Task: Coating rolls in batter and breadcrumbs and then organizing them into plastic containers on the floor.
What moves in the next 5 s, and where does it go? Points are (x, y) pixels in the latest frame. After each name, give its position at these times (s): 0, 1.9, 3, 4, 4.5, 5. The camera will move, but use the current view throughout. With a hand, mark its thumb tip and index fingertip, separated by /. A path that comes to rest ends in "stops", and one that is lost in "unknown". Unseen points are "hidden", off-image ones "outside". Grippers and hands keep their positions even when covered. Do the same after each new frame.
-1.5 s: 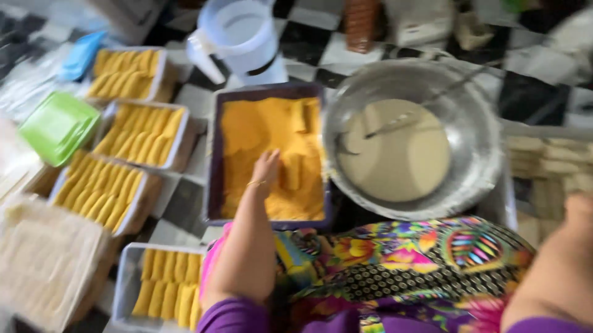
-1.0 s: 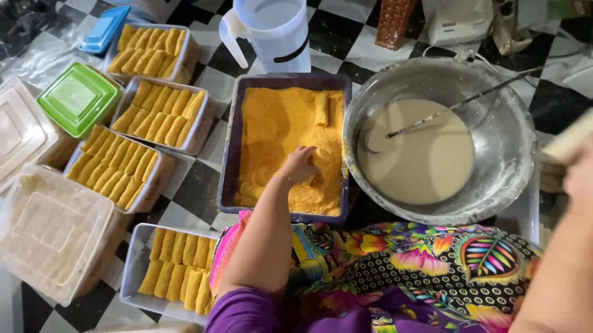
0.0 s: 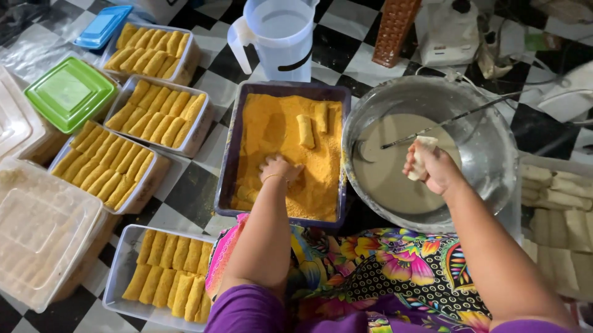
stuffed roll: (422, 157) (306, 158) (292, 116) stops
stuffed roll: hidden hidden (433, 166) (313, 156) (316, 170) (316, 169)
left hand: (300, 165)/(278, 158) (317, 162)/(304, 157) (308, 165)/(288, 160) (324, 167)/(307, 151) (315, 151)/(311, 152) (334, 185)/(314, 177)
right hand: (417, 143)/(410, 147) (547, 186)/(541, 178) (431, 147)/(420, 162) (535, 187)/(546, 181) unknown

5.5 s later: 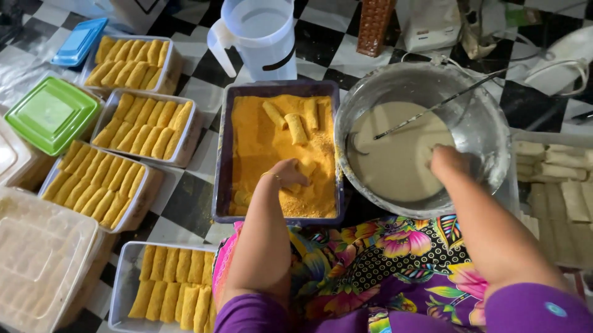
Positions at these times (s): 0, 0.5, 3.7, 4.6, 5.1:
stuffed roll: (302, 172) (264, 126) stops
stuffed roll: (435, 162) (436, 149) (269, 115) stops
stuffed roll: hidden hidden (528, 158) (428, 134) (403, 125)
left hand: (312, 191)/(302, 176) (298, 138)/(292, 134) (246, 123)/(236, 125) (299, 150)/(285, 147) (309, 158)/(289, 154)
right hand: (433, 163)/(435, 154) (429, 131)/(427, 137) (508, 144)/(539, 118) (427, 127)/(418, 127) (395, 128)/(394, 120)

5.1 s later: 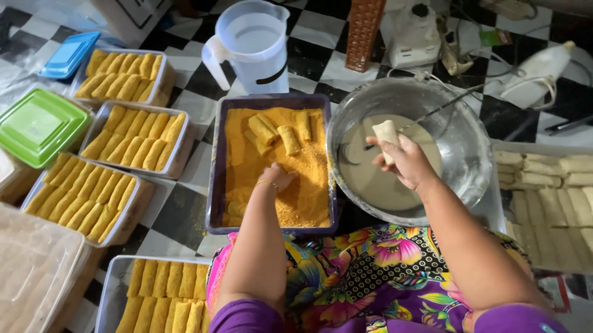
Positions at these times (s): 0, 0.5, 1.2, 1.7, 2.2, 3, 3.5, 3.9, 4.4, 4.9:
stuffed roll: (388, 142) (305, 182) (295, 179) (294, 188) (303, 179) (298, 118) stops
stuffed roll: hidden hidden hidden hidden (426, 167) (415, 163) (324, 184) (301, 180) (305, 181) (297, 190)
left hand: (299, 174)/(279, 172) (305, 166)/(305, 182) (283, 159)/(284, 168) (306, 189)/(303, 197) (308, 192)/(302, 177) (298, 174)/(277, 170) (308, 170)/(297, 178) (313, 184)/(300, 178) (290, 156)/(296, 170) (319, 195)/(308, 187)
right hand: (381, 145)/(379, 137) (355, 147)/(353, 146) unknown

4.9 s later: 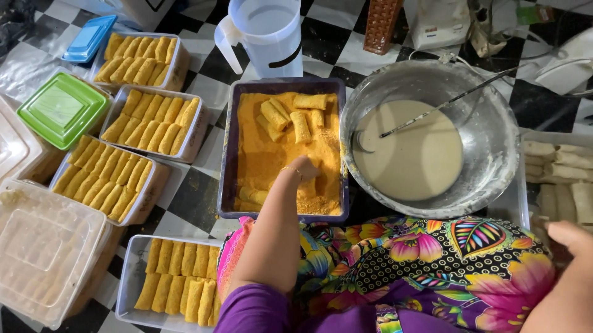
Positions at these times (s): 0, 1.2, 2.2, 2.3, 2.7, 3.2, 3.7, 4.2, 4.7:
stuffed roll: (309, 174) (293, 94) stops
stuffed roll: hidden (433, 141) (316, 173) (318, 176) (310, 169) (313, 167) (308, 167) (317, 166) (311, 124)
stuffed roll: hidden hidden hidden hidden hidden hidden (554, 169) (429, 157) (434, 143)
left hand: (329, 179)/(319, 171) (314, 137)/(308, 131) (291, 163)/(305, 156) (292, 173)/(309, 157) (310, 147)/(296, 154) (313, 175)/(309, 167) (290, 146)/(288, 159) (321, 176)/(313, 163) (309, 139)/(295, 130)

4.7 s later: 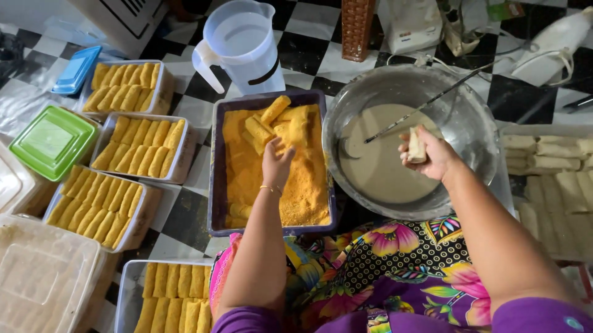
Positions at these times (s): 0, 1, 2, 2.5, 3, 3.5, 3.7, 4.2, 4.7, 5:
stuffed roll: (416, 145) (313, 183) (303, 169) (302, 169) (271, 168) (240, 150) stops
stuffed roll: hidden hidden hidden hidden (423, 149) (414, 147) (415, 143) (310, 177) (293, 180) (307, 174)
left hand: (295, 151)/(281, 143) (323, 173)/(314, 181) (306, 185)/(299, 183) (302, 181)/(304, 163) (280, 169)/(269, 169) (293, 159)/(289, 162) (307, 171)/(288, 168) (313, 151)/(305, 167) (284, 159)/(275, 164) (300, 161)/(303, 159)
right hand: (415, 129)/(404, 138) (346, 150)/(342, 150) (519, 219)/(536, 223) (529, 209)/(540, 216) (421, 152)/(426, 144) (403, 136)/(407, 141) (409, 124)/(401, 135) (334, 160)/(331, 160) (513, 206)/(518, 211) (512, 216)/(514, 226)

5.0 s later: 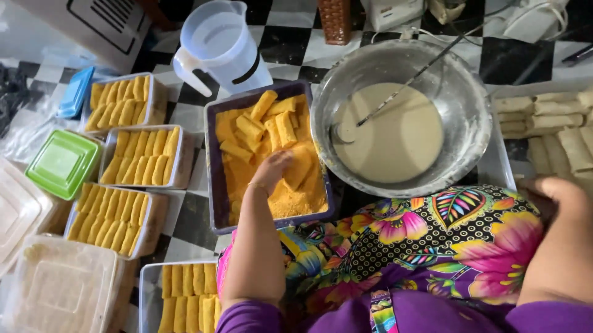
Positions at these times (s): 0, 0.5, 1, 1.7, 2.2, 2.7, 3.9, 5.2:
stuffed roll: (297, 167) (294, 168) (234, 146) stops
stuffed roll: hidden (552, 157) (412, 136) (394, 128) (304, 183) (290, 168) (284, 157) (249, 141)
stuffed roll: hidden hidden hidden hidden hidden hidden (402, 123) (390, 125)
left hand: (289, 156)/(293, 153) (299, 179)/(293, 170) (241, 145)/(216, 144) (302, 172)/(283, 163) (285, 149)/(285, 169) (280, 150)/(280, 162) (293, 169)/(287, 156) (307, 179)/(289, 175)
right hand: (522, 181)/(525, 192) (547, 167)/(544, 161) (412, 140)/(414, 131) (378, 109)/(381, 124) (313, 163)/(310, 161) (541, 149)/(552, 155) (401, 132)/(409, 124) (382, 105)/(377, 101)

